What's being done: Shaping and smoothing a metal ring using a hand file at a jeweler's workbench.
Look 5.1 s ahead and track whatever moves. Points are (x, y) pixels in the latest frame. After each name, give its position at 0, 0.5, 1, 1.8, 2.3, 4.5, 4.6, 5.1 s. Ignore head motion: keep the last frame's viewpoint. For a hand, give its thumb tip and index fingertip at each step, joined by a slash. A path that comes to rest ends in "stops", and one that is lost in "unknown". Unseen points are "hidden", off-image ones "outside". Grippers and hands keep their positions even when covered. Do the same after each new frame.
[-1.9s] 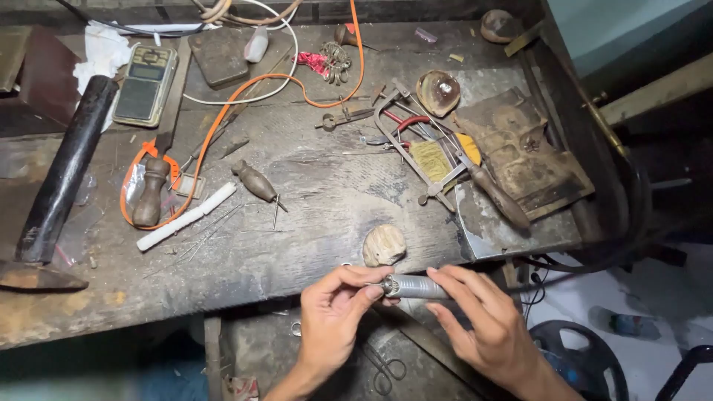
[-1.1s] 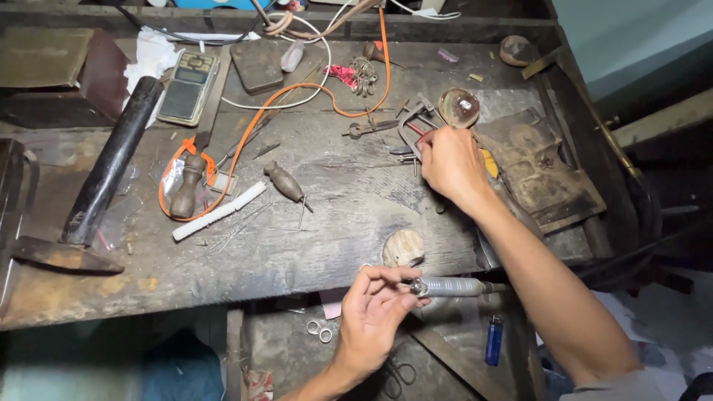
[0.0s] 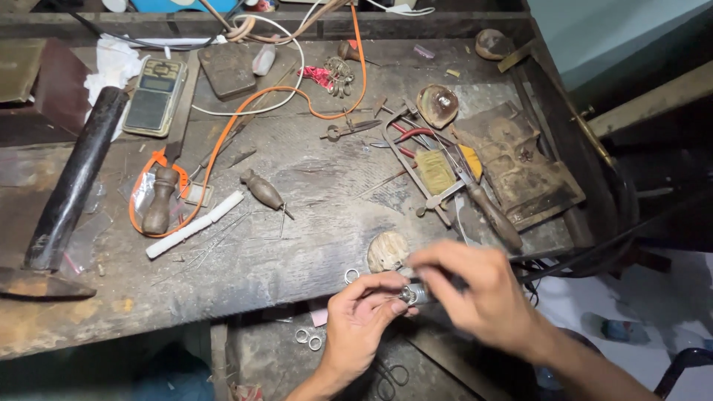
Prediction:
silver rotary tool handpiece: (423, 293) (423, 296) (414, 296) (416, 300) (511, 172) (507, 131) stops
small metal chuck key: (404, 271) (410, 298) (406, 294) hidden hidden (295, 178) stops
left hand: (404, 303)/(400, 287) (401, 306)/(395, 303) (398, 304)/(396, 305) (377, 294)/(374, 302) (399, 298)/(393, 304) (436, 364)/(446, 333) (410, 340)/(430, 333) (382, 316)/(374, 295)
right hand: (422, 271)/(412, 268) (423, 309)/(426, 297) (415, 310)/(425, 313) (447, 341)/(413, 307) (547, 149)/(541, 146) (453, 354)/(432, 344) (448, 333)/(407, 310) (452, 369)/(456, 339)

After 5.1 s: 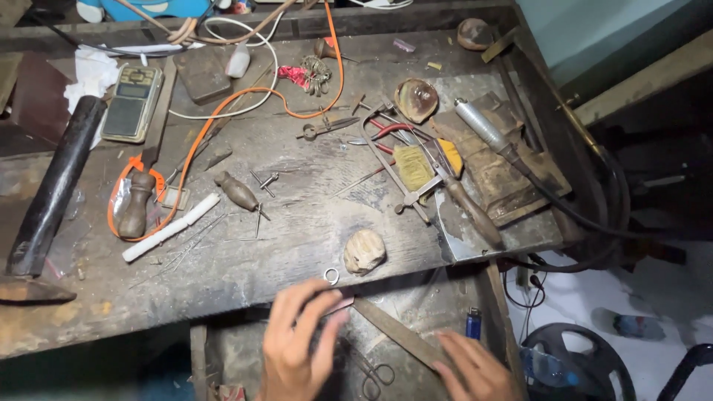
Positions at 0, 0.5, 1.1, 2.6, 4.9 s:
silver ring: (331, 276) (350, 254) (350, 255) hidden (353, 251)
flat hand file with wooden handle: (153, 143) (153, 143) (153, 143) (150, 100) (356, 228)
left hand: (347, 316)/(339, 294) (355, 265)/(347, 261) (355, 266)/(348, 257) (329, 278)/(340, 251) (343, 252)/(350, 250)
right hand: (433, 369)/(436, 338) (453, 389)/(456, 358) (438, 335)/(436, 301) (123, 154)/(165, 120) (363, 285)/(364, 255)

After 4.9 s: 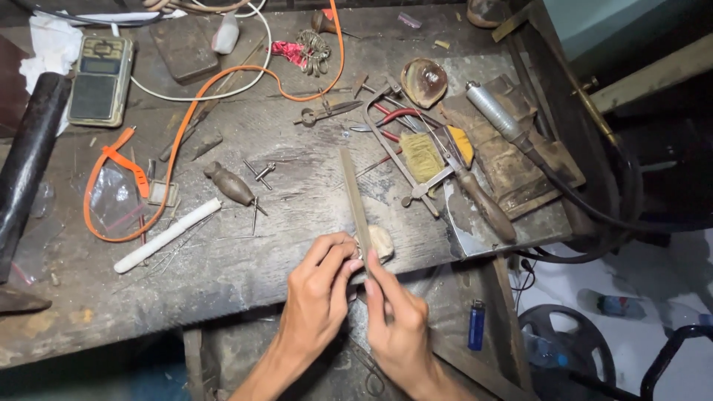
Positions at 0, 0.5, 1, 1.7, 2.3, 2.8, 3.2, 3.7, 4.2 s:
flat hand file with wooden handle: (362, 228) (382, 309) (382, 314) (383, 321) (385, 331) (362, 243) (383, 270) (374, 289) (358, 228)
right hand: (370, 291)/(371, 258) (385, 355)/(386, 328) unknown

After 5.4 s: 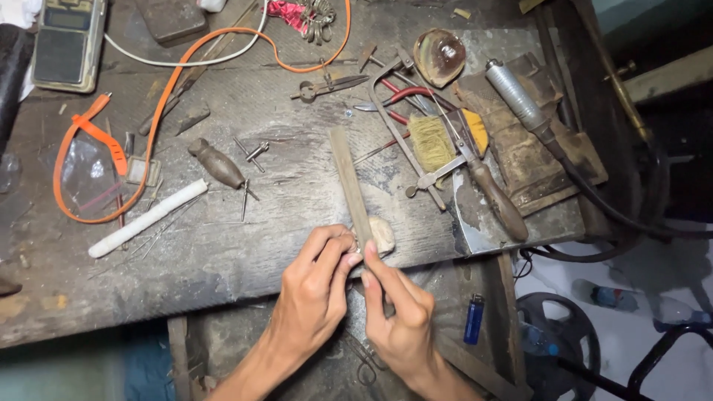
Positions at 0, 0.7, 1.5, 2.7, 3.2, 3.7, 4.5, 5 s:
flat hand file with wooden handle: (359, 215) (377, 289) (383, 279) (383, 278) (358, 220) (383, 316) (357, 219) (371, 274)
right hand: (368, 281)/(369, 251) (383, 335)/(381, 310) (385, 329)/(391, 302) (387, 330)/(392, 302) (371, 286)/(372, 252) (389, 356)/(388, 329) (369, 282)/(369, 247) (373, 321)/(377, 291)

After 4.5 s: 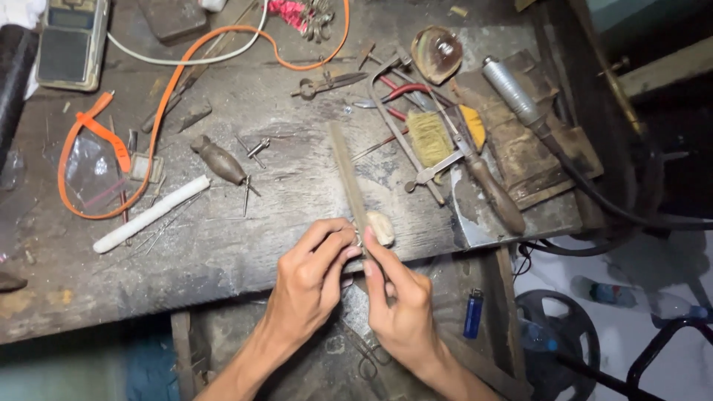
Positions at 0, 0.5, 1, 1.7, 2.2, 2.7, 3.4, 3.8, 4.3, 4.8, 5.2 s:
flat hand file with wooden handle: (358, 211) (372, 265) (375, 279) (380, 297) (385, 320) (380, 293) (389, 320) (360, 218) (360, 212) (378, 268) (390, 302)
right hand: (370, 272)/(369, 237) (374, 311)/(377, 282) unknown

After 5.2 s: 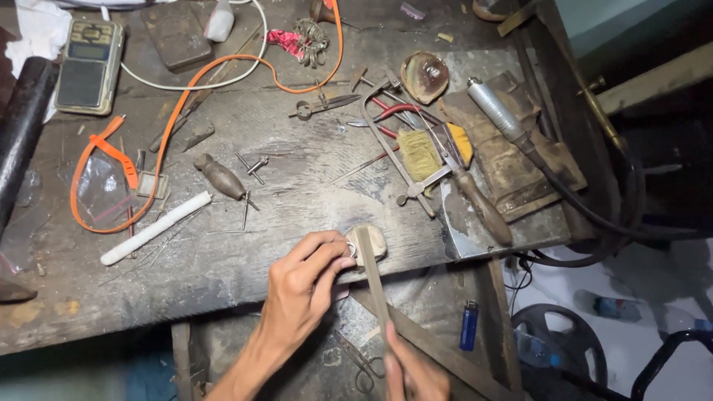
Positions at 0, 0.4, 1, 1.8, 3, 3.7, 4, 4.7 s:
flat hand file with wooden handle: (382, 312) (352, 231) (351, 228) (380, 309) (380, 327) (373, 291) (379, 282) (383, 316)
right hand: (387, 354)/(386, 327) (368, 288)/(364, 255) (367, 283)/(364, 250) (382, 350)/(386, 322) (382, 362)/(385, 336) (375, 331)/(379, 304) (380, 333)/(384, 301) (391, 358)/(389, 329)

